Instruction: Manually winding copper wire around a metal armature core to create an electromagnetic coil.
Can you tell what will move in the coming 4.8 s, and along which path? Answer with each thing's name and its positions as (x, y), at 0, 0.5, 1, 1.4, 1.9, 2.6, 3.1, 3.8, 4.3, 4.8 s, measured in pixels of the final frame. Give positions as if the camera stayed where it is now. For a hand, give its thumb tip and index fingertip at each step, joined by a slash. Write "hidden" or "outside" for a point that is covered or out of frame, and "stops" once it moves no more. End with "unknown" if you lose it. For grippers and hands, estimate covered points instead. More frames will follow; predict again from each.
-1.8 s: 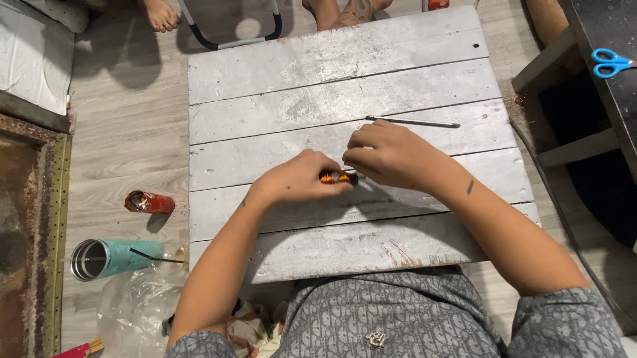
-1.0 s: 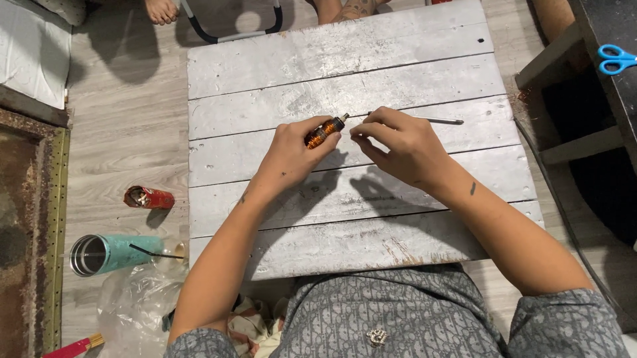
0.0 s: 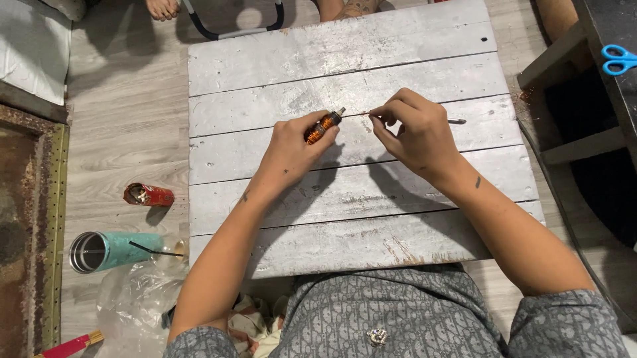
copper-wound metal armature: (320, 129) (322, 131) (326, 133) (324, 133) (315, 124) (288, 109) (291, 111) (325, 121) (329, 117) (318, 117)
left hand: (337, 128)/(329, 119) (339, 130)/(331, 120) (343, 135)/(335, 123) (341, 133)/(334, 122) (329, 123)/(320, 114) (302, 105)/(291, 97) (301, 105)/(289, 94) (331, 124)/(321, 105) (332, 124)/(321, 106) (326, 121)/(314, 102)
right hand: (375, 115)/(376, 114) (364, 117)/(365, 103) (365, 116)/(361, 111) (363, 116)/(361, 112) (378, 128)/(380, 130) (422, 113)/(425, 110) (413, 143)/(408, 134) (349, 138)/(344, 154) (329, 127)/(346, 147) (340, 133)/(350, 166)

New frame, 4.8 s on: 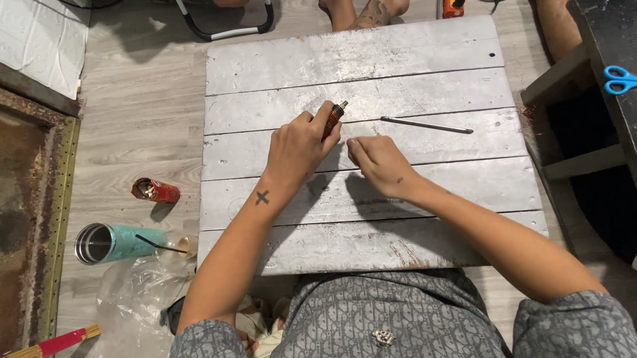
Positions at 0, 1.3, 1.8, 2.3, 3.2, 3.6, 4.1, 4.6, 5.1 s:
copper-wound metal armature: (331, 120) (349, 185) (335, 150) (338, 170) (339, 152) (345, 144) (327, 127) (350, 101) (392, 76)
left hand: (339, 124)/(328, 105) (357, 199)/(349, 177) (342, 164)/(337, 138) (348, 187)/(350, 163) (351, 163)/(354, 149) (355, 139)/(361, 143) (328, 104)/(344, 102) (360, 88)/(370, 69) (395, 60)/(396, 10)
right hand: (352, 137)/(360, 169) (380, 157)/(382, 163) (360, 166)/(361, 177) (367, 166)/(364, 176) (377, 151)/(373, 157) (365, 150)/(368, 154) (357, 155)/(358, 158) (343, 160)/(341, 74) (367, 154)/(351, 87)

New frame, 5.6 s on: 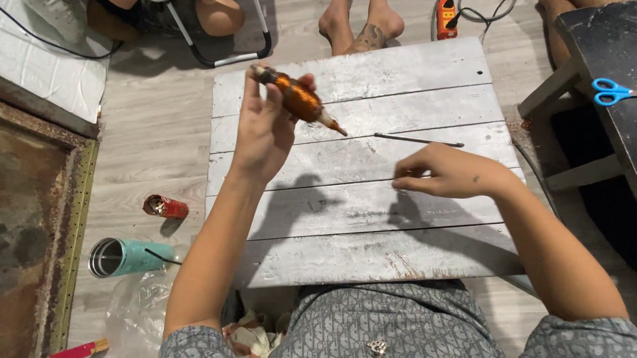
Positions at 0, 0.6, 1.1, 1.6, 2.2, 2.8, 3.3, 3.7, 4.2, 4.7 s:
copper-wound metal armature: (298, 98) (232, 103) (210, 104) (231, 105) (260, 113) (251, 109) (247, 108) (247, 108) (249, 110) (259, 113)
loose thin copper wire strand: hidden hidden hidden hidden hidden (353, 148) (353, 154) (357, 151) (357, 145) (371, 148)
left hand: (270, 89)/(273, 69) (203, 100)/(205, 93) (177, 101)/(184, 93) (198, 99)/(205, 87) (229, 108)/(234, 91) (218, 106)/(232, 91) (213, 104)/(231, 92) (213, 102)/(232, 92) (217, 104)/(236, 93) (231, 106)/(244, 98)
right hand: (399, 185)/(402, 191) (525, 160)/(535, 169) unknown

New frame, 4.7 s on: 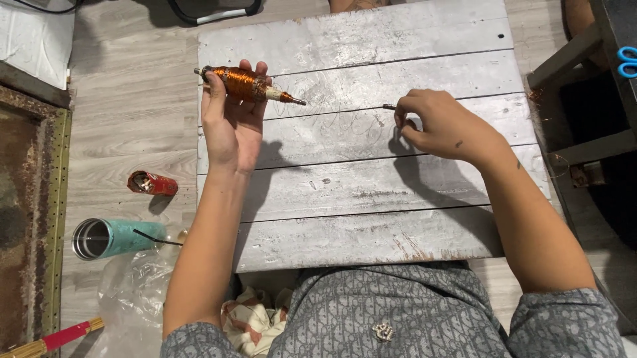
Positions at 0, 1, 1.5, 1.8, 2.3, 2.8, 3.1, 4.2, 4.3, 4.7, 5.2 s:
copper-wound metal armature: (245, 85) (301, 107) (309, 112) (308, 110) (291, 102) (284, 97) (274, 94) (262, 90) (257, 89) (252, 83) (219, 73)
loose thin copper wire strand: (373, 124) hidden hidden hidden (358, 136) (345, 146) (330, 128) (342, 162) (343, 164) (348, 173) (352, 180)
left hand: (210, 77)/(225, 67) (276, 90)/(290, 80) (282, 94)/(297, 84) (281, 93)/(297, 83) (264, 87)/(278, 75) (259, 88)/(269, 74) (245, 86)/(258, 71) (230, 86)/(238, 67) (225, 85)/(234, 68) (222, 84)/(226, 63) (189, 75)/(190, 58)
right hand: (407, 129)/(403, 126) (352, 139)/(342, 110) (343, 146)/(331, 96) (343, 151)/(338, 102) (353, 149)/(355, 126) (350, 152)/(352, 152) (356, 141)/(344, 137) (362, 158)/(350, 170) (366, 163)/(355, 176) (343, 182)/(360, 186) (346, 194)/(370, 198)

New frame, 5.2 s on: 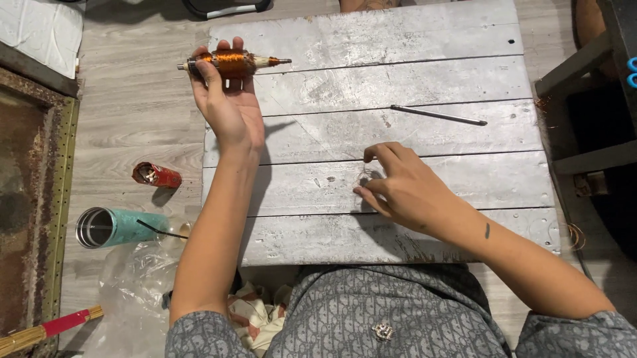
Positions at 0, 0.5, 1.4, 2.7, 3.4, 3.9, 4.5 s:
copper-wound metal armature: (232, 64) (187, 54) (257, 89) (323, 103) (343, 110) (341, 131) (361, 135)
loose thin copper wire strand: (362, 177) (387, 163) (416, 152) hidden (525, 165) stops
left hand: (202, 65)/(203, 48) (150, 60)/(153, 40) (223, 83)/(231, 72) (309, 97)/(317, 84) (304, 98)/(312, 87) (317, 111)/(326, 116) (335, 142)/(337, 147)
right hand: (355, 191)/(378, 196) (379, 181)/(389, 165) (412, 159)/(422, 161) (323, 121)/(323, 69) (349, 124)/(342, 93) (346, 142)/(341, 119) (365, 148)/(352, 119)

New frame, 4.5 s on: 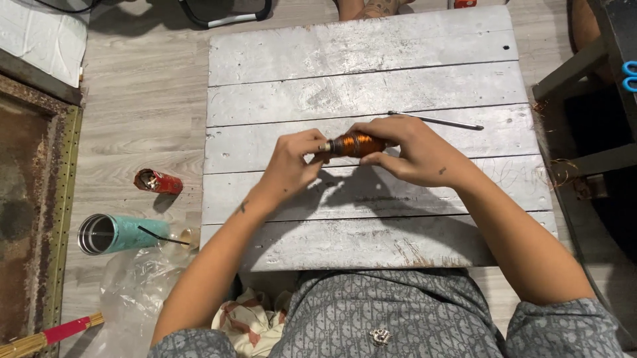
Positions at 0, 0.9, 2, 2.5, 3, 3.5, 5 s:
copper-wound metal armature: (358, 145) (346, 160) (342, 145) (323, 154) (318, 166) (320, 161) (353, 175)
left hand: (333, 152)/(335, 157) (321, 156)/(321, 154) (313, 161)/(313, 145) (295, 158)/(296, 157) (294, 182)/(293, 167) (199, 109)/(193, 86) (364, 181)/(364, 166)
right hand: (362, 158)/(350, 130) (357, 168)/(346, 144) (348, 158)/(342, 132) (331, 162)/(323, 139) (330, 167)/(321, 148) (329, 168)/(325, 144) (402, 179)/(398, 158)

